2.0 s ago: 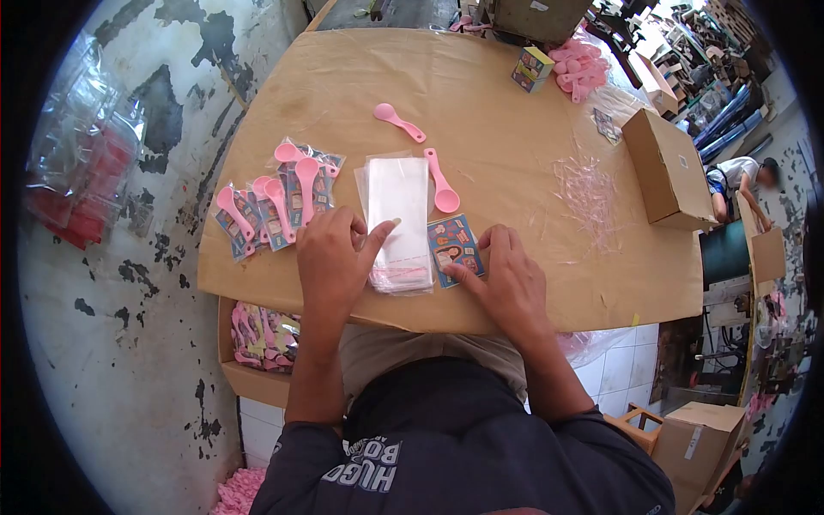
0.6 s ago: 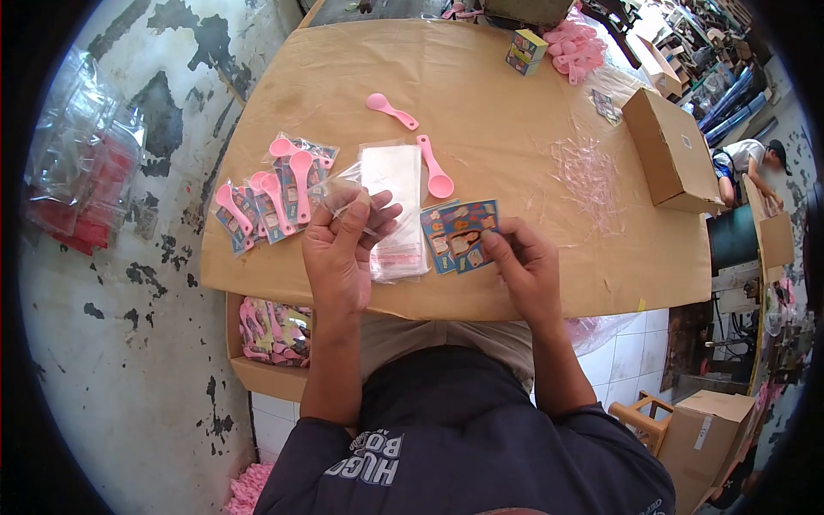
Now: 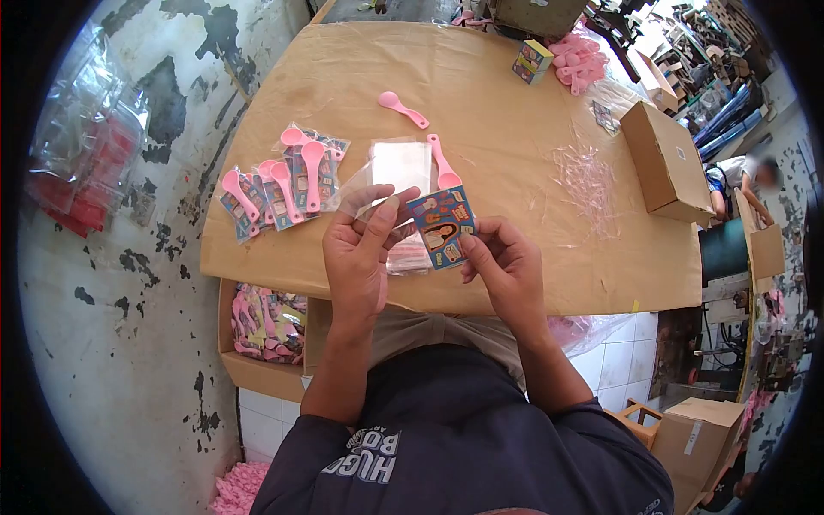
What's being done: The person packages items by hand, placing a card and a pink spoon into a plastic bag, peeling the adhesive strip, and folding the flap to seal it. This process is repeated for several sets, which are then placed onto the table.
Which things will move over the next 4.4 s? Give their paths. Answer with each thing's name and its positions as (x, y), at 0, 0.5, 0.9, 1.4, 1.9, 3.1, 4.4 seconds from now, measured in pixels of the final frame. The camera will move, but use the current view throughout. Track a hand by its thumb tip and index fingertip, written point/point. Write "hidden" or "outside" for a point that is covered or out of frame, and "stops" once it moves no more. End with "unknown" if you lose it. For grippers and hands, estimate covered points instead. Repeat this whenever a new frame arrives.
blue illustrated card: (444, 227) (427, 231) (428, 210) (429, 220) (421, 256) (328, 222) (334, 235)
clear plastic bag: (376, 206) (393, 224) (422, 224) (428, 231) (430, 261) (339, 229) (346, 244)
pink plastic spoon: (443, 164) (443, 164) (443, 164) (443, 164) (443, 164) (443, 164) (460, 167)
left hand: (386, 203)/(389, 182) (402, 212)/(403, 193) (431, 219)/(428, 192) (437, 221)/(430, 180) (379, 205)/(381, 164) (306, 193)/(321, 172) (316, 210)/(337, 187)
right hand: (465, 236)/(461, 227) (465, 240)/(462, 232) (473, 227)/(473, 220) (465, 230)/(456, 217) (442, 257)/(446, 252) (544, 195)/(541, 196) (488, 176)/(478, 161)

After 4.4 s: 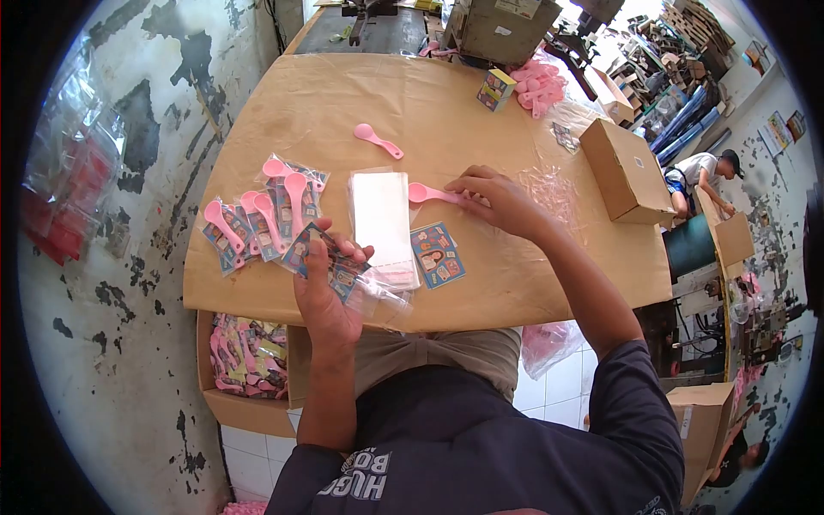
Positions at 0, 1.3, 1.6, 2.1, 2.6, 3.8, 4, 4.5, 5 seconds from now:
blue illustrated card: (327, 263) (358, 237) (351, 232) (392, 250) (391, 245) (437, 288) (440, 289) (449, 299) (450, 290)
clear plastic bag: (340, 270) (371, 248) (368, 245) (395, 254) (399, 256) (437, 276) (442, 278) (452, 285) (452, 283)
pink plastic spoon: (435, 194) (398, 262) (399, 269) (383, 244) (383, 238) (441, 251) (447, 256) (462, 272) (460, 267)
left hand: (310, 238)/(327, 216) (335, 221)/(356, 192) (346, 215)/(353, 187) (392, 229)/(405, 203) (380, 215)/(400, 198) (441, 260)/(440, 231) (450, 265)/(437, 218) (462, 282)/(452, 224) (464, 272)/(453, 227)
right hand: (462, 201)/(452, 188) (444, 290)/(433, 266) (449, 288)/(445, 273) (432, 281)/(447, 260) (478, 293)/(486, 268) (453, 275)/(468, 220) (484, 243)/(499, 212) (480, 232)/(484, 214) (562, 193)/(569, 184)

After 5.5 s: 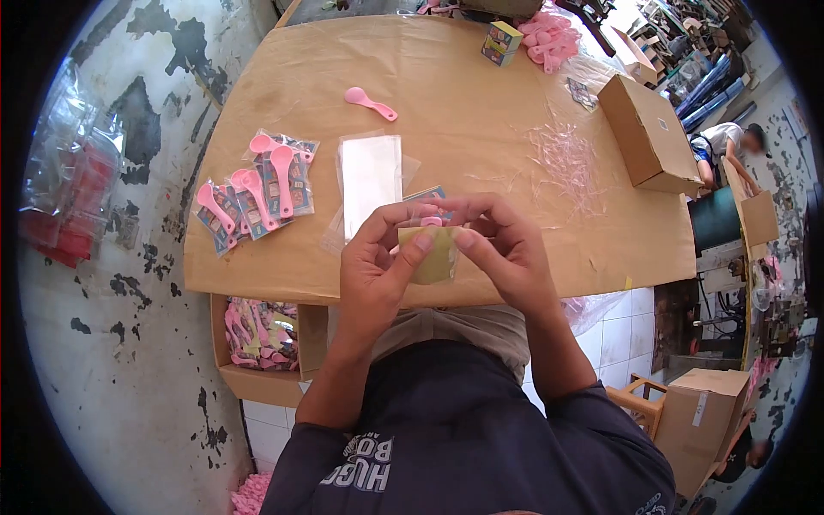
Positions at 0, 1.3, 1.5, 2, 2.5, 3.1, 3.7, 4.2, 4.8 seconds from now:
blue illustrated card: (429, 255) (441, 279) (439, 269) (363, 223) (295, 179) stops
clear plastic bag: (429, 251) (441, 275) (439, 266) (369, 221) (295, 177) stops
pink plastic spoon: (431, 221) (437, 239) (439, 232) (372, 218) (290, 169) stops
blue illustrated card: (426, 197) (426, 197) (426, 197) (426, 197) (426, 197) (426, 215) (447, 209) (402, 236) (414, 224)
clear plastic bag: hidden hidden hidden hidden (373, 201) (373, 201) (372, 204) (306, 184) (352, 198)
left hand: (427, 230)/(428, 205) (406, 247)/(410, 241) (421, 247)/(412, 211) (356, 219)/(366, 192) (337, 195)/(327, 187) (345, 201)/(337, 211) (343, 202)/(339, 194) (306, 196)/(306, 185) (352, 203)/(353, 180)
right hand: (462, 228)/(452, 211) (474, 249)/(463, 252) (450, 254)/(456, 239) (463, 242)/(469, 212) (476, 227)/(486, 210) (437, 228)/(467, 210) (453, 221)/(447, 210) (414, 248)/(413, 231) (429, 233)/(426, 229)

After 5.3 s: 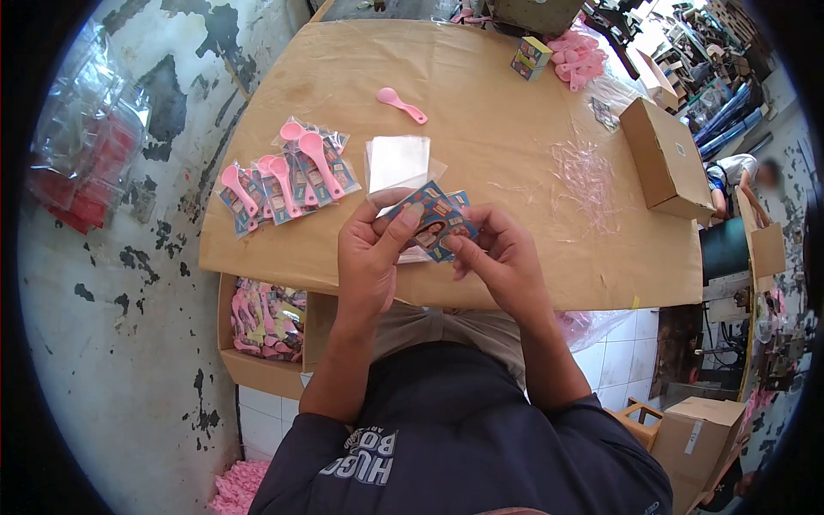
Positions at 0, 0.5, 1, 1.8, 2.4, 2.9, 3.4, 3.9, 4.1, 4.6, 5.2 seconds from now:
blue illustrated card: (429, 221) (450, 205) (454, 225) (382, 223) (339, 211) (289, 225) (322, 229) (278, 215) (312, 204) (402, 224) (401, 223)
clear plastic bag: (399, 212) (429, 218) (446, 230) (410, 229) (367, 218) (319, 227) (341, 233) (299, 216) (330, 210) (408, 231) (410, 236)
pink plastic spoon: (402, 104) (402, 104) (402, 104) (402, 104) (402, 104) (402, 104) (398, 103) (452, 193) (431, 248) (397, 213) (391, 211)
left hand: (407, 207)/(411, 187) (449, 217)/(447, 191) (418, 191)/(409, 134) (395, 197)/(401, 156) (341, 184)/(359, 167) (281, 199)/(300, 175) (307, 206)/(327, 179) (258, 204)/(269, 173) (289, 190)/(312, 159) (378, 197)/(410, 175) (379, 184)/(419, 167)
right hand: (451, 238)/(449, 230) (477, 215)/(480, 205) (467, 230)/(468, 231) (424, 239)/(447, 220) (439, 253)/(444, 246) (492, 133)/(492, 124) (410, 113)/(415, 99) (479, 213)/(470, 204) (467, 260)/(457, 248) (449, 248)/(457, 223) (488, 242)/(488, 219)

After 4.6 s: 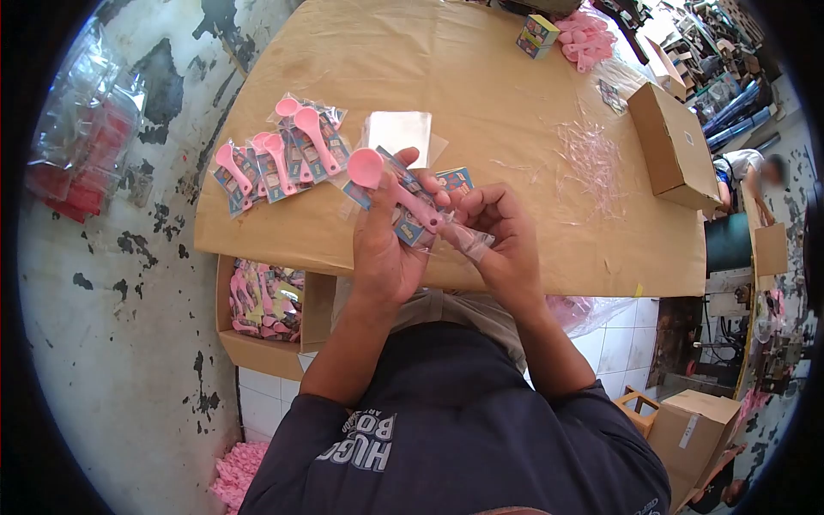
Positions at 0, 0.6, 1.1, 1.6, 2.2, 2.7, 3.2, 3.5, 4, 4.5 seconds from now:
blue illustrated card: (397, 200) (396, 198) (466, 227) (458, 245) (469, 256) (447, 246) (457, 236) (468, 249) (459, 247) (344, 162)
clear plastic bag: (406, 209) (407, 214) (471, 220) (463, 227) (476, 240) (450, 237) (457, 231) (469, 245) (459, 244) (353, 155)
pink plastic spoon: (394, 189) (388, 188) (495, 191) (472, 211) (488, 236) (456, 213) (462, 204) (472, 208) (466, 211) (362, 153)
left hand: (373, 172)/(408, 150) (374, 159)/(417, 141) (373, 169)/(427, 147) (467, 215)/(461, 168) (478, 236)/(477, 179) (454, 215)/(459, 188) (440, 206)/(450, 189) (439, 211)/(451, 201) (453, 231)/(434, 191) (325, 167)/(339, 133)
right hand: (448, 227)/(457, 200) (489, 221)/(490, 197) (485, 220)/(493, 173) (506, 190)/(524, 158) (507, 189)/(515, 172) (596, 191)/(601, 190) (487, 206)/(481, 193) (502, 213)/(495, 208) (481, 224)/(495, 201) (491, 213)/(506, 191)

